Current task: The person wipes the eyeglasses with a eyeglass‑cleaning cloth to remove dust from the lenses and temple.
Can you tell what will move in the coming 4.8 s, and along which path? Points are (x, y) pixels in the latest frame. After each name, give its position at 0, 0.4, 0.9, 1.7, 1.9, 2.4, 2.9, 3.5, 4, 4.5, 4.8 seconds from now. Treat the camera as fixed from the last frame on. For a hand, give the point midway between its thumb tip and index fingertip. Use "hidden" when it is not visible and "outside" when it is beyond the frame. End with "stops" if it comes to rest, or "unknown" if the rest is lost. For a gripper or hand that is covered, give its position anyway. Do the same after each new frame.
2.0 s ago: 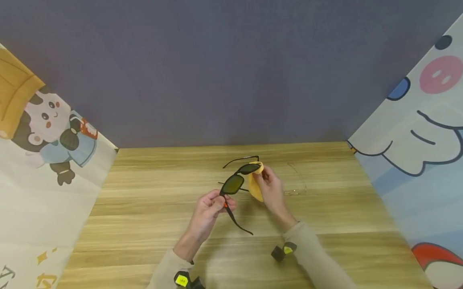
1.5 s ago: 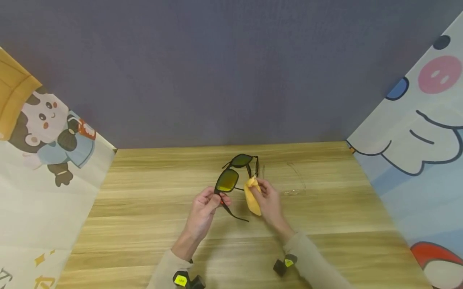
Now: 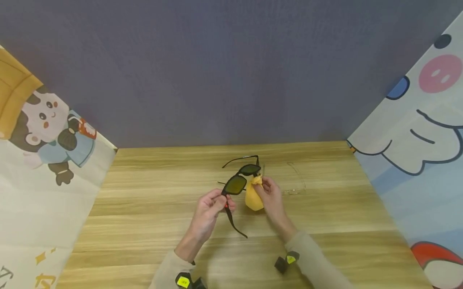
sunglasses with yellow-green lenses: (240, 179) (244, 181) (238, 176) (242, 181) (240, 179) (228, 168) (211, 165) (205, 174) (209, 178) stops
yellow cleaning cloth: (254, 194) (254, 193) (250, 203) (252, 198) (251, 207) (256, 207) (267, 200) (275, 198) stops
left hand: (230, 199) (232, 200) (228, 197) (231, 200) (229, 199) (217, 192) (208, 189) (204, 195) (206, 198) (216, 194) (245, 194)
right hand: (257, 183) (258, 178) (252, 191) (255, 186) (252, 194) (258, 196) (270, 191) (279, 188) (283, 189) stops

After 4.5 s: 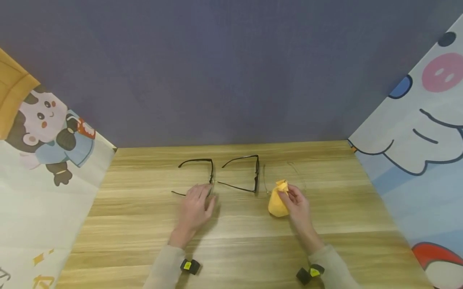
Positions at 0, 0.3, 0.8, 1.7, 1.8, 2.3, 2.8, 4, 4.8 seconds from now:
black sunglasses with dark lenses: (255, 173) (255, 173) (255, 173) (257, 174) (258, 175) (262, 178) (259, 182) (252, 181) (247, 186)
yellow cleaning cloth: (278, 200) (277, 200) (279, 201) (277, 201) (278, 201) (272, 195) (259, 196) (248, 199) (256, 191)
left hand: (215, 194) (244, 194) (262, 195) (259, 192) (259, 192) (259, 197) (256, 206) (245, 203) (244, 206)
right hand: (283, 191) (282, 191) (284, 192) (282, 191) (282, 191) (278, 186) (259, 195) (250, 199) (257, 190)

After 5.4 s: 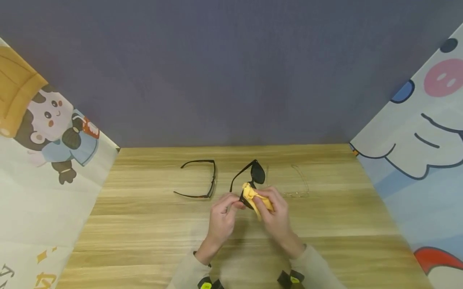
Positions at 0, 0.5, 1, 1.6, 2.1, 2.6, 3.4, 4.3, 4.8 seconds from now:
black sunglasses with dark lenses: (252, 183) (253, 185) (254, 183) (254, 188) (254, 191) stops
yellow cleaning cloth: (255, 197) (260, 193) (251, 200) (261, 191) (265, 184) stops
right hand: (255, 197) (261, 192) (253, 200) (262, 190) (268, 182) stops

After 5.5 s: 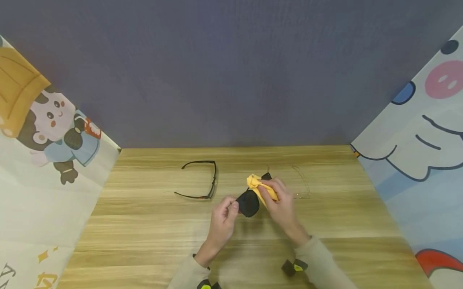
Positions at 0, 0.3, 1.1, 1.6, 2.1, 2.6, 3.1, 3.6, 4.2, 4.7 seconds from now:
black sunglasses with dark lenses: (255, 195) (255, 194) (257, 195) (259, 195) (260, 188) (263, 183) stops
yellow cleaning cloth: (259, 186) (259, 186) (272, 181) (270, 182) (253, 199) (251, 193) (246, 191) (247, 191) (251, 191) (246, 191)
left hand: (242, 207) (241, 208) (241, 210) (248, 212) (250, 215) (243, 205) stops
right hand: (261, 187) (262, 187) (274, 180) (272, 180) (253, 197) (256, 195) (250, 196) (251, 195) (254, 194) (248, 197)

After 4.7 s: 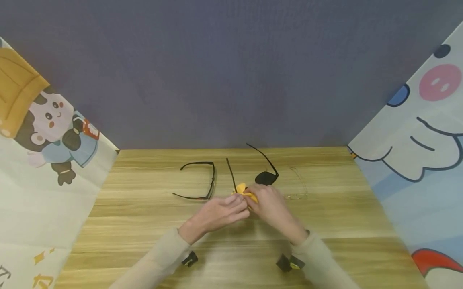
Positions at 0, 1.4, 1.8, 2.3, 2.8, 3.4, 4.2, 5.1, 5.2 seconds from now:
black sunglasses with dark lenses: (258, 185) (259, 188) (256, 193) (258, 193) (255, 195) (256, 196) stops
yellow cleaning cloth: (245, 192) (246, 196) (259, 180) (266, 186) (268, 184) (265, 186) (263, 189) stops
left hand: (241, 206) (241, 207) (240, 209) (242, 209) (240, 211) (242, 212) (244, 212) stops
right hand: (247, 197) (246, 200) (262, 184) (269, 186) (271, 184) (268, 186) (265, 188) stops

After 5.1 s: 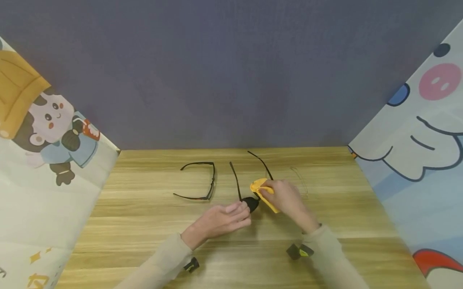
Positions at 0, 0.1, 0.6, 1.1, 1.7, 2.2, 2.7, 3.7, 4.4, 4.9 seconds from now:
black sunglasses with dark lenses: (258, 197) (258, 197) (257, 200) (256, 190) (249, 190) (234, 187) (232, 191) (210, 187) (221, 197) (209, 191)
yellow cleaning cloth: (262, 191) (262, 191) (267, 188) (266, 185) (258, 200) (239, 226) (224, 227) (227, 237) (217, 239) (224, 242)
left hand: (244, 215) (244, 215) (243, 214) (242, 206) (233, 206) (223, 212) (222, 212) (202, 205) (215, 221) (203, 214)
right hand: (263, 191) (263, 190) (269, 188) (269, 184) (259, 210) (242, 229) (227, 226) (227, 238) (216, 237) (225, 243)

